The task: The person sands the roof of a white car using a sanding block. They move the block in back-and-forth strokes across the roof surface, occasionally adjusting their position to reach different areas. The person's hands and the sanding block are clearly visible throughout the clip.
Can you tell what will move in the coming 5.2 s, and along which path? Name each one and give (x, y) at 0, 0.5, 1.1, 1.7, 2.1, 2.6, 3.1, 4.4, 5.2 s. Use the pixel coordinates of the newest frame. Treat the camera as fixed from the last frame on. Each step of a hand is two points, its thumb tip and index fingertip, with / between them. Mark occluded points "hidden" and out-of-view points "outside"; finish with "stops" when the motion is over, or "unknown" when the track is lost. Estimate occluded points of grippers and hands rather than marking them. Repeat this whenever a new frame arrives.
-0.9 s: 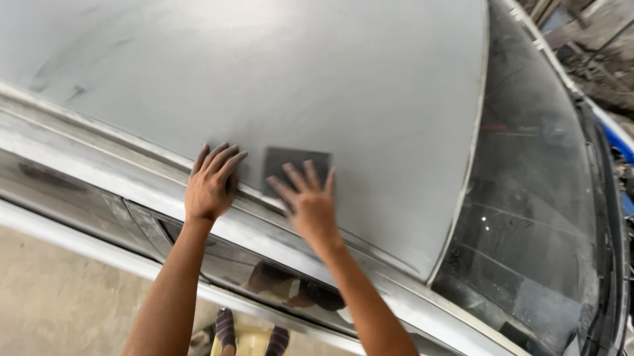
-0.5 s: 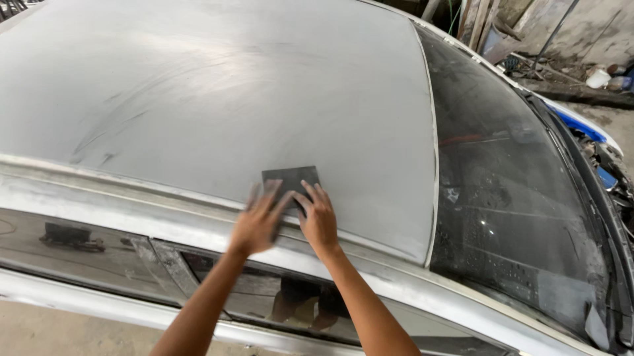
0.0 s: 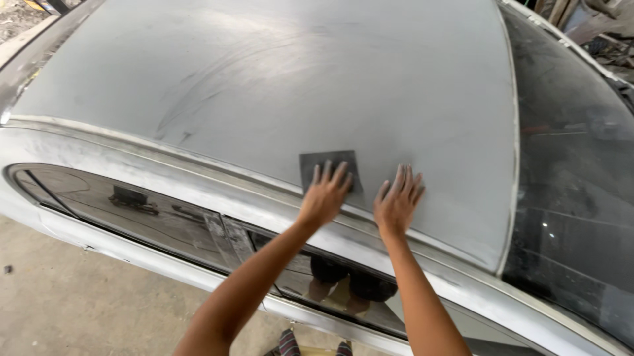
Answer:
dark gray square sanding pad: (329, 173) (335, 177) (312, 150) (250, 119) (261, 118) (220, 130) (224, 145) (284, 146) (270, 108)
left hand: (344, 194)/(354, 174) (324, 193)/(340, 171) (324, 174)/(333, 155) (295, 128)/(289, 111) (283, 130)/(294, 113) (250, 137)/(254, 113) (256, 149)/(246, 131) (311, 165)/(306, 146) (305, 124)/(303, 100)
right hand: (391, 184)/(404, 167) (394, 191)/(401, 176) (395, 195)/(400, 177) (395, 198)/(398, 181) stops

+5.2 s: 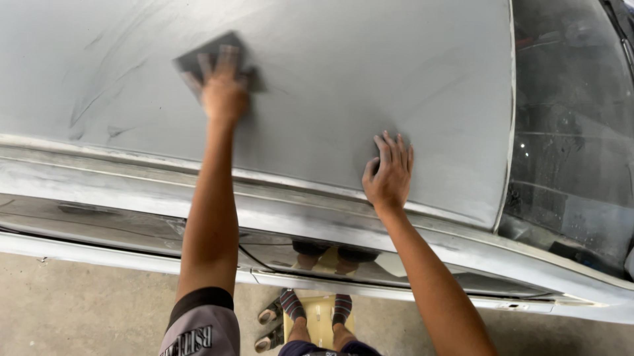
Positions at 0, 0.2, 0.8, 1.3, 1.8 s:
dark gray square sanding pad: (213, 64) (300, 85) (338, 108) (297, 116) (252, 107)
left hand: (263, 81)/(253, 49) (314, 107)/(319, 76) (343, 124)/(344, 93) (298, 132)/(304, 105) (267, 131)/(276, 102)

